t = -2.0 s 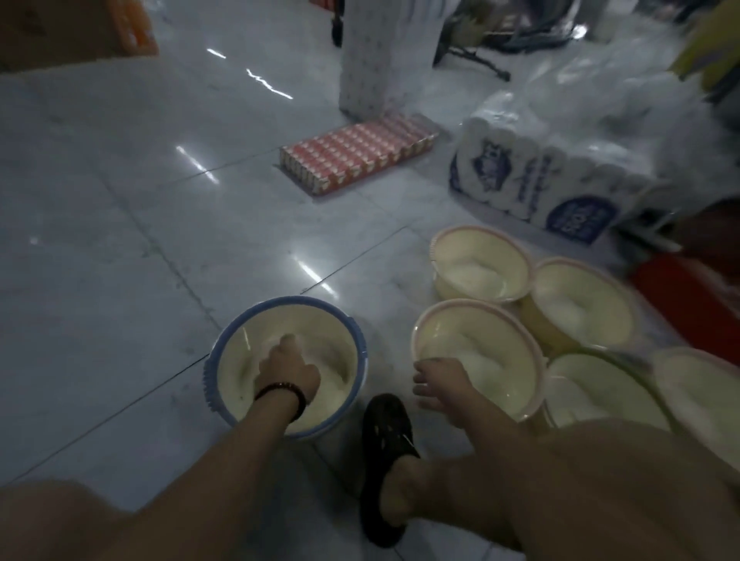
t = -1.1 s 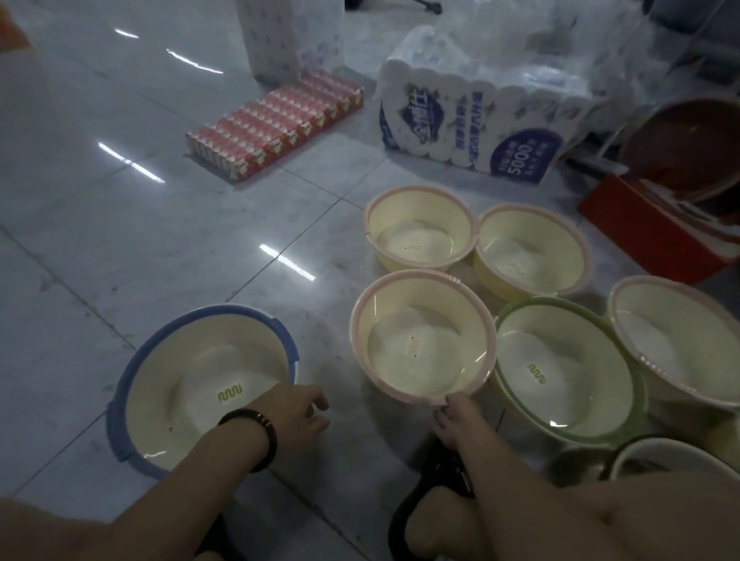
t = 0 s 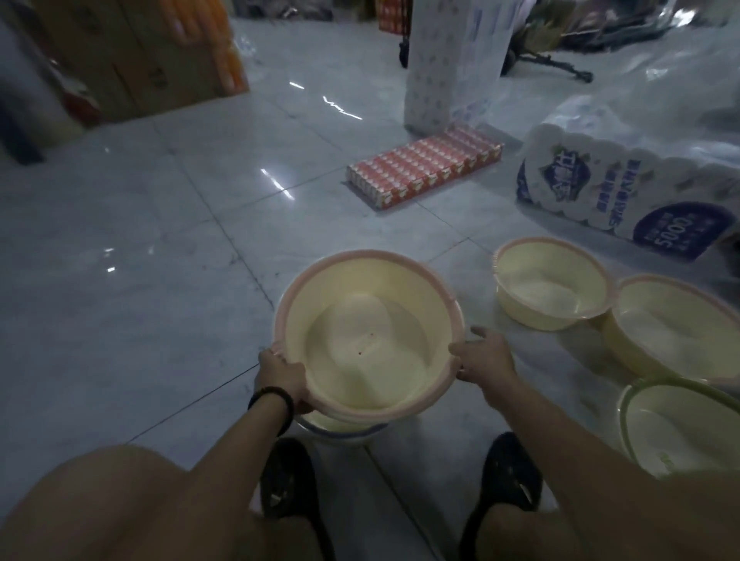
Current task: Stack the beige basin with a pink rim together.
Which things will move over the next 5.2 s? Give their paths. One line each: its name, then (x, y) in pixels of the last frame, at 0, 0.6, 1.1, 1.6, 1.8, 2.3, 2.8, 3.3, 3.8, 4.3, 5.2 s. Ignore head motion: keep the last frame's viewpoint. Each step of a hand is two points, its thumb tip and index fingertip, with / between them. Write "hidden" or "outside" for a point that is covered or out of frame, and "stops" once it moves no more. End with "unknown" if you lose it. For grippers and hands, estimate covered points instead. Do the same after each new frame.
beige basin with pink rim: (369, 335) (349, 375) (360, 380) (384, 366) (384, 366) (384, 366) (384, 366) (384, 366) (384, 366) hidden hidden
beige basin with pink rim: (553, 283) (553, 283) (553, 283) (553, 283) (553, 283) (553, 283) (495, 253) (397, 265) (396, 352) (388, 374) (344, 343)
left hand: (299, 371)/(285, 358) (283, 384)/(272, 384) (296, 390)/(286, 380) (375, 333)/(357, 320) (442, 309)/(448, 311) (491, 302)/(490, 304) (464, 259)/(451, 272) (337, 272)/(333, 267) (339, 349)/(323, 329) (335, 375)/(319, 352) (636, 335)/(642, 331)
right hand: (453, 348)/(476, 330) (407, 375)/(422, 357) (421, 376)/(430, 359) (489, 331)/(494, 336) (554, 286)/(556, 294) (555, 302)/(560, 318) (537, 271)/(536, 267) (470, 261)/(487, 258) (465, 342)/(472, 336) (461, 361)/(456, 359) (693, 340)/(678, 349)

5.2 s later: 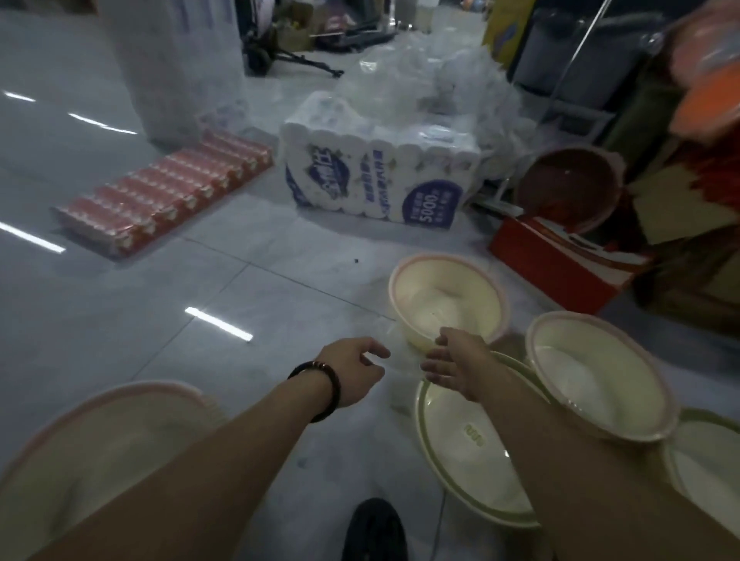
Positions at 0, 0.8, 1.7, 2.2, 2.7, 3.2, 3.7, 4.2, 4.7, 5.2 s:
beige basin with pink rim: (447, 301) (430, 304) (102, 396) (117, 483) (141, 488) (168, 450) stops
beige basin with pink rim: (600, 375) (600, 375) (600, 375) (600, 375) (600, 375) (600, 375) (600, 375) (625, 380) (634, 338) (459, 269)
left hand: (380, 364)/(388, 353) (367, 359)/(361, 357) outside outside outside (99, 534)/(113, 504) (590, 451)/(580, 449) (616, 434)/(608, 439) (561, 395)/(556, 399) (377, 264)/(332, 267)
right hand: (438, 336)/(432, 348) (435, 321)/(431, 329) (201, 397)/(204, 384) (189, 467)/(189, 448) (201, 487)/(207, 476) (247, 391)/(254, 396) (615, 447)/(606, 445) (617, 435)/(620, 443) (628, 394)/(623, 394) (564, 319)/(563, 313)

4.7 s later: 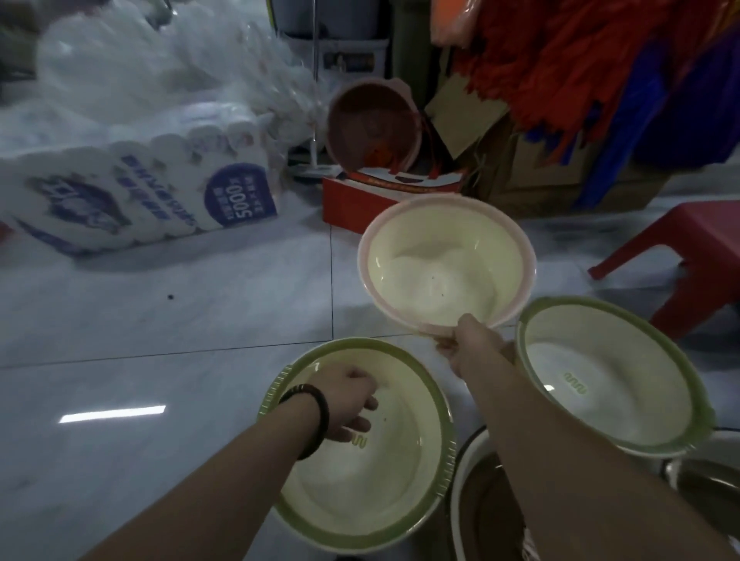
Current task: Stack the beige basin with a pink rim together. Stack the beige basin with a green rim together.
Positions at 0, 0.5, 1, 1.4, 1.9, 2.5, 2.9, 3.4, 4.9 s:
beige basin with pink rim: (446, 265) (125, 300) outside outside outside outside stops
left hand: (369, 378)/(372, 383) outside unknown
right hand: (458, 326)/(459, 326) (260, 318)/(261, 308) outside outside outside outside (266, 495)/(273, 507) (363, 525)/(376, 523) outside

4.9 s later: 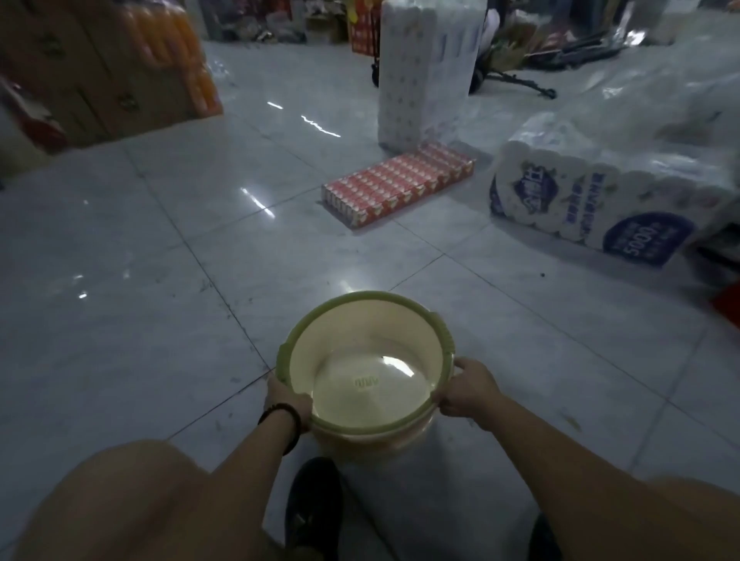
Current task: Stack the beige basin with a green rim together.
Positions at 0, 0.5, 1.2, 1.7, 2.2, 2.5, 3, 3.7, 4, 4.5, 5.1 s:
beige basin with green rim: (365, 362) (361, 368) (404, 420) (404, 420) (404, 420) (404, 420) (404, 420) (404, 420) (404, 420) hidden hidden
beige basin with green rim: outside outside outside outside outside outside outside (437, 313) (374, 344) (361, 366) (363, 368)
left hand: (308, 402)/(289, 382) (356, 421)/(333, 385) (505, 405)/(497, 401) outside outside outside outside (341, 305)/(322, 291) (297, 356)/(282, 339) (294, 392)/(294, 374) (348, 369)/(330, 354)
right hand: (435, 408)/(442, 373) (408, 422)/(421, 388) (601, 334)/(597, 343) outside outside outside outside (536, 323)/(544, 302) (454, 348)/(457, 330) (433, 373)/(432, 359) (443, 361)/(451, 359)

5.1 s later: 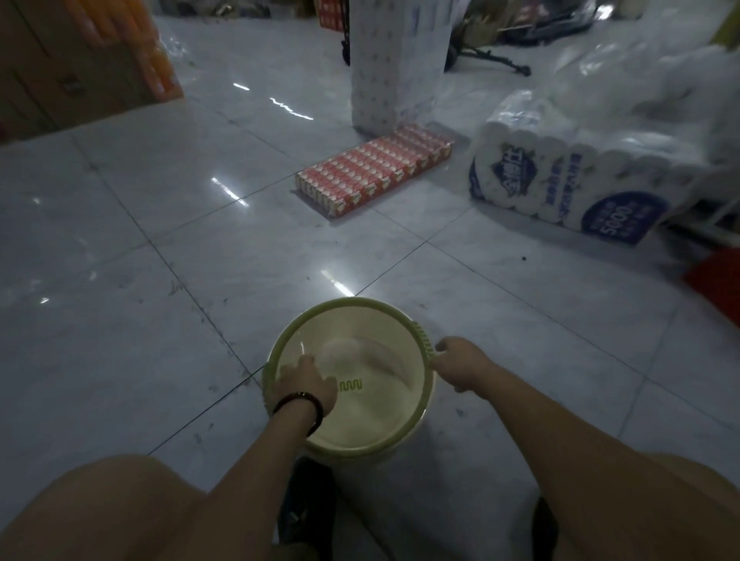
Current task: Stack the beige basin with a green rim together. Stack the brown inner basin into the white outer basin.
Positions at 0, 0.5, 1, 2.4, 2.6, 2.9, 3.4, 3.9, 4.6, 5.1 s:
beige basin with green rim: (350, 377) (392, 418) hidden hidden hidden hidden hidden hidden hidden hidden
left hand: (333, 375)/(313, 360) (689, 435)/(653, 419) outside unknown
right hand: (433, 361)/(440, 356) outside outside unknown

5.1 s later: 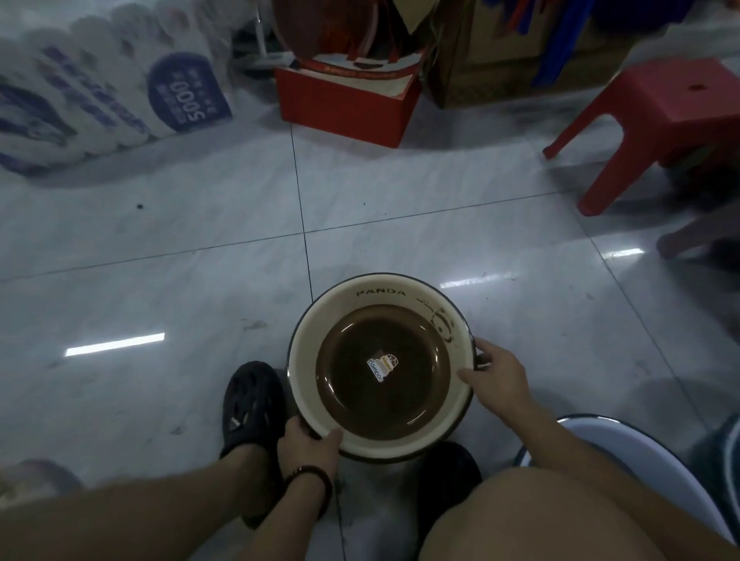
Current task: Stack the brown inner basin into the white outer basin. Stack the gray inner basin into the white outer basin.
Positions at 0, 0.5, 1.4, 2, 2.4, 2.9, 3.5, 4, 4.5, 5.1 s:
brown basin with cream band: (382, 367) (381, 358) (461, 388) (461, 388) (461, 388) (461, 388) hidden hidden hidden hidden
gray basin with white band: (630, 468) (630, 468) outside outside (640, 448) (401, 354) (378, 357) (382, 355) (411, 340) (411, 340)
left hand: (342, 432)/(317, 426) (331, 420)/(312, 396) (649, 509)/(634, 503) (520, 438)/(503, 448) (477, 349)/(468, 366) (319, 388)/(295, 365) (319, 401)/(291, 369) (324, 395)/(295, 370) (533, 386)/(541, 387) outside
right hand: (459, 372)/(460, 341) (452, 382)/(462, 354) outside outside (682, 519)/(673, 511) (495, 364)/(498, 343) (460, 352)/(461, 327) (457, 355)/(466, 330) (612, 435)/(598, 435) outside

